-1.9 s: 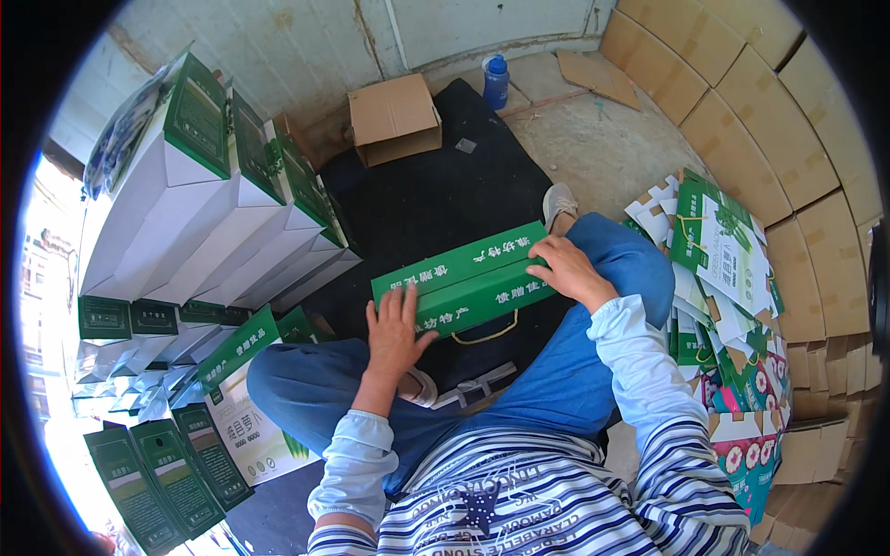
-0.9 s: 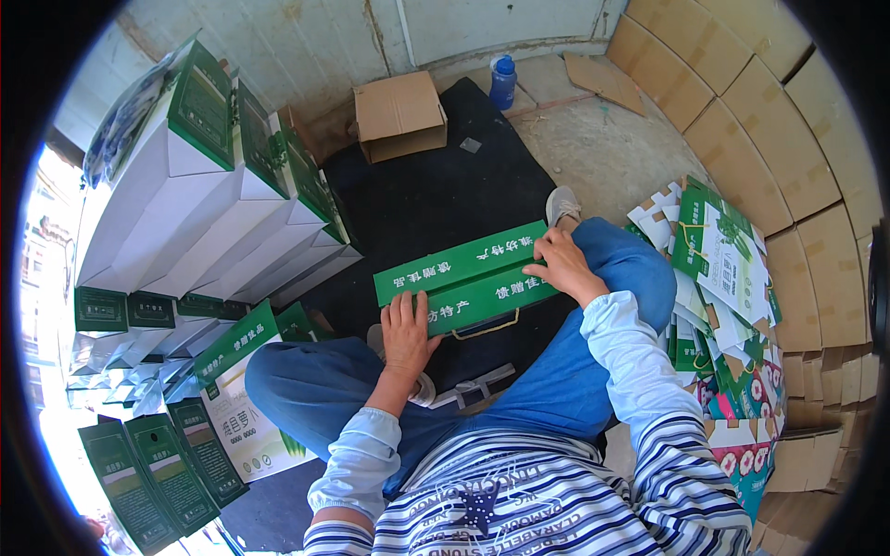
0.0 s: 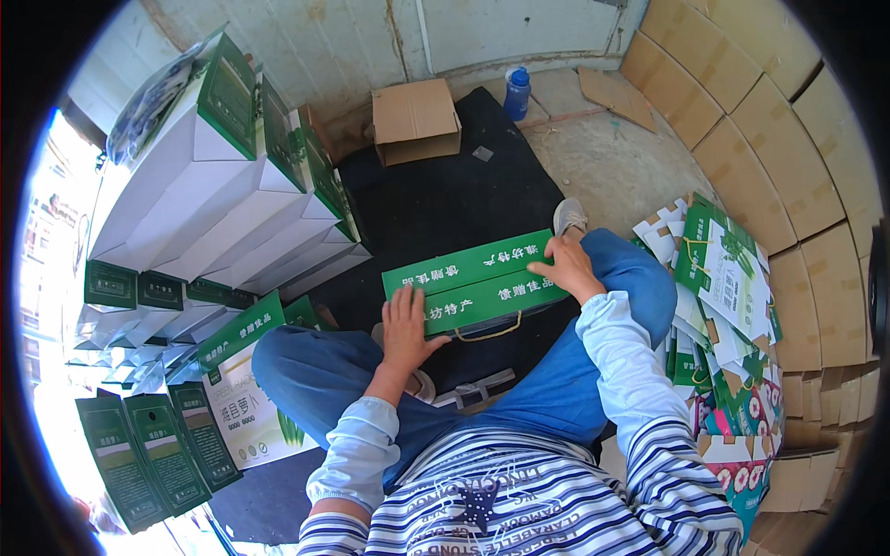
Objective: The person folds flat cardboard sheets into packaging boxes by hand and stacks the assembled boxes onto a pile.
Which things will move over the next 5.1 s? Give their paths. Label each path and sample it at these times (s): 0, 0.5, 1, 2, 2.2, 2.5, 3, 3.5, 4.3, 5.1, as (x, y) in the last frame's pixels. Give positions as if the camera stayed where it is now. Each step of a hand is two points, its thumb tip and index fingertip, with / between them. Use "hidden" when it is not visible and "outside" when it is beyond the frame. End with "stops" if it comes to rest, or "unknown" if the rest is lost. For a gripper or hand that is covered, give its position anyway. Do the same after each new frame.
green and white radish gift box with rope handle: (476, 286) (480, 286) (485, 185) (240, 392) (266, 396) (256, 407) (211, 384) stops
left hand: (443, 331)/(419, 286) (418, 301)/(402, 308) (351, 259)/(331, 216) (97, 351)/(111, 361) (166, 358)/(145, 358) (339, 388)/(325, 376) (380, 362)/(362, 359) (376, 353)/(358, 362) (372, 362)/(357, 366) (366, 308)/(392, 307)
right hand: (534, 263)/(552, 250) (543, 251)/(553, 253) (628, 196)/(625, 174) (262, 332)/(274, 321) (262, 330)/(285, 333) (254, 339)/(272, 322) (289, 312)/(290, 274) (315, 324)/(298, 277) (353, 338)/(330, 292) (553, 255)/(549, 233)

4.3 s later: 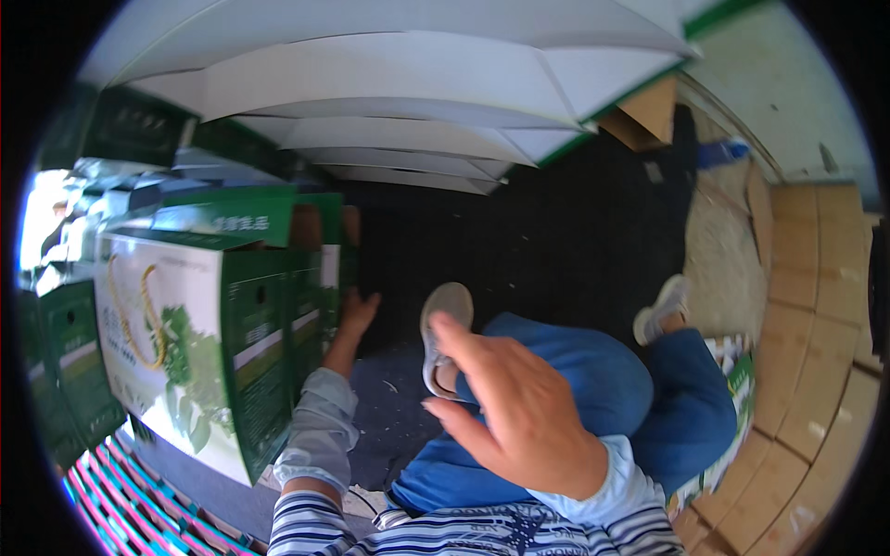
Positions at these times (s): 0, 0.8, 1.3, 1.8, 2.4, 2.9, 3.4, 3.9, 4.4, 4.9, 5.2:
green and white radish gift box with rope handle: (735, 423) (735, 423) (735, 423) (739, 418) (746, 424) (806, 438) (844, 382) (820, 450) (682, 382) (659, 337) (657, 330)
left hand: (382, 293)/(360, 283) (451, 293)/(475, 294) (555, 330)/(558, 287) (536, 312)/(531, 273) (548, 308)/(536, 266) (507, 291)/(498, 252) unknown
right hand: (450, 394)/(455, 310) (721, 442)/(735, 421) (697, 425)/(686, 424) (706, 412)/(699, 409) (714, 417)/(711, 415) (747, 475)/(752, 463) (759, 533)/(768, 518) (804, 456)/(815, 450) (665, 365)/(690, 325) (653, 330)/(655, 321) (634, 360)/(635, 350)

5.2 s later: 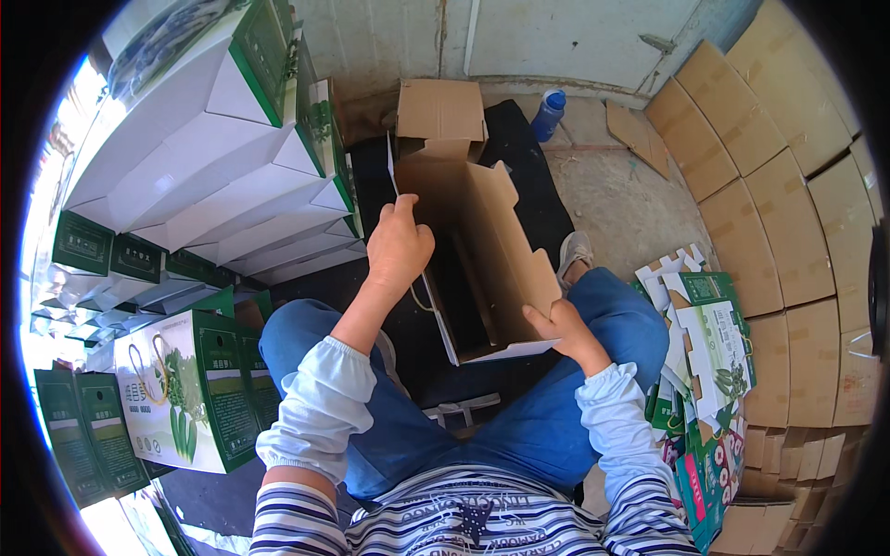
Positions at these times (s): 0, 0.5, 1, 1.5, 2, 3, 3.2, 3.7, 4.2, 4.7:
left hand: (419, 226)/(411, 194) (454, 251)/(449, 199) (465, 246)/(459, 205) (478, 252)/(475, 204) (485, 257)/(486, 212) (482, 262)/(475, 232) (478, 275)/(473, 246) (462, 172)/(441, 125) (464, 221)/(460, 191) (516, 335)/(512, 284)
right hand: (526, 305)/(533, 302) (524, 307)/(530, 288) (477, 231)/(467, 219) (490, 160)/(486, 142) (484, 166)/(489, 138) (504, 333)/(507, 294) (507, 320)/(509, 270) (513, 330)/(505, 305) (523, 308)/(522, 278) (531, 290)/(544, 256)

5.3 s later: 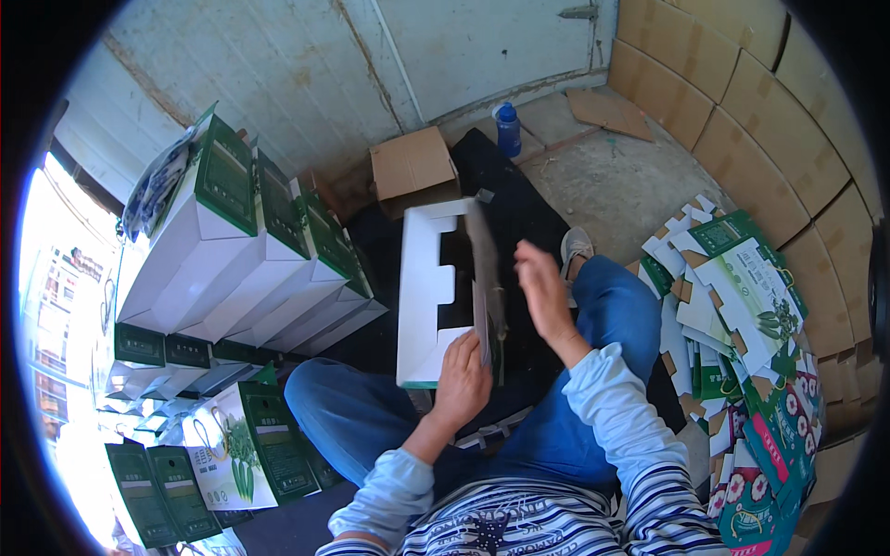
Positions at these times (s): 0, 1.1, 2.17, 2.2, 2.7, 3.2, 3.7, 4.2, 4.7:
green and white radish gift box with rope handle: (448, 295) (476, 310) (499, 334) (499, 334) (474, 274) (480, 311) stops
left hand: (484, 365)/(479, 339) (478, 372)/(459, 342) (396, 351)/(425, 353) (399, 351)/(426, 355) (362, 347)/(384, 335) (391, 348)/(398, 339) (415, 324)/(399, 328) (420, 335)/(408, 320) (408, 336)/(381, 326)
right hand: (526, 264)/(523, 244) (514, 292)/(508, 276) (559, 227)/(561, 244) (560, 227)/(558, 243) (577, 223)/(564, 233) (559, 244)/(553, 246) (542, 241)/(552, 246) (532, 262)/(535, 260) (551, 259)/(541, 243)

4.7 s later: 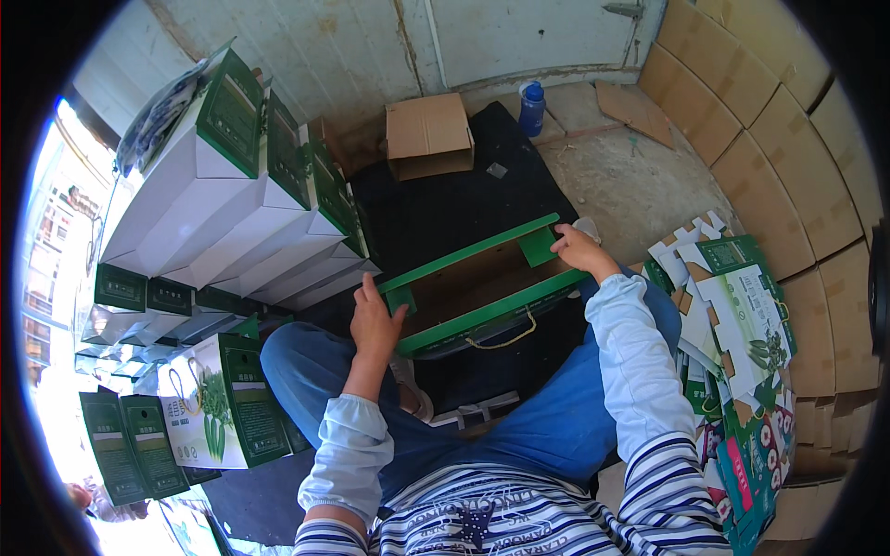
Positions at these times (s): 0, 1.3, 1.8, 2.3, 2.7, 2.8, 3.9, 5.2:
left hand: (405, 302)/(378, 288) (423, 318)/(407, 281) (408, 320)/(397, 308) (413, 331)/(403, 325) (413, 319)/(400, 324) (412, 318)/(399, 324) (408, 307)/(402, 315) (424, 326)/(383, 282)
right hand: (562, 247)/(554, 229) (545, 268)/(533, 227) (543, 271)/(533, 229) (536, 272)/(536, 229) (538, 277)/(535, 230) (537, 276)/(533, 231) (537, 280)/(538, 229) (560, 261)/(542, 231)

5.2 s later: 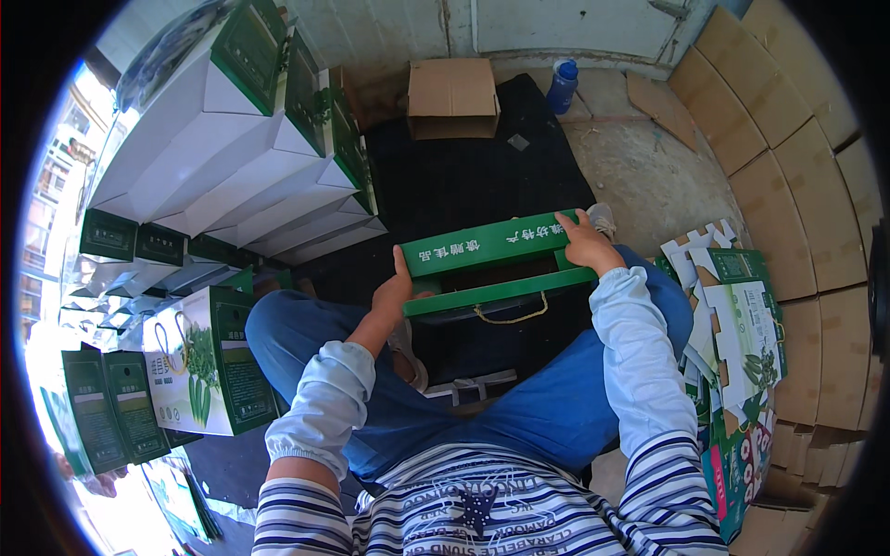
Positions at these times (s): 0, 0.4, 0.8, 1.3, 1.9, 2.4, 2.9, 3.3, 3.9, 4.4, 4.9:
green and white radish gift box with rope handle: (492, 267) (499, 267) (497, 266) (497, 264) (499, 262) (499, 263) (495, 260) (499, 264) (507, 252) (464, 122) (157, 355)
left hand: (429, 292)/(391, 242) (425, 294)/(401, 241) (419, 273)/(405, 245) (459, 299)/(444, 270) (461, 312)/(446, 258) (462, 318)/(456, 262) (462, 310)/(451, 257) (450, 313)/(427, 260) (439, 281)/(412, 249) (325, 349)/(145, 285) (43, 320)/(41, 311)
right hand: (577, 243)/(562, 210) (583, 229)/(576, 214) (573, 254)/(584, 238) (573, 230)/(588, 232) (573, 248)/(587, 226) (574, 252)/(581, 239) (569, 247)/(585, 234) (576, 241)/(593, 237) (608, 223)/(603, 230) (756, 197)/(731, 158) (281, 253)/(281, 230)

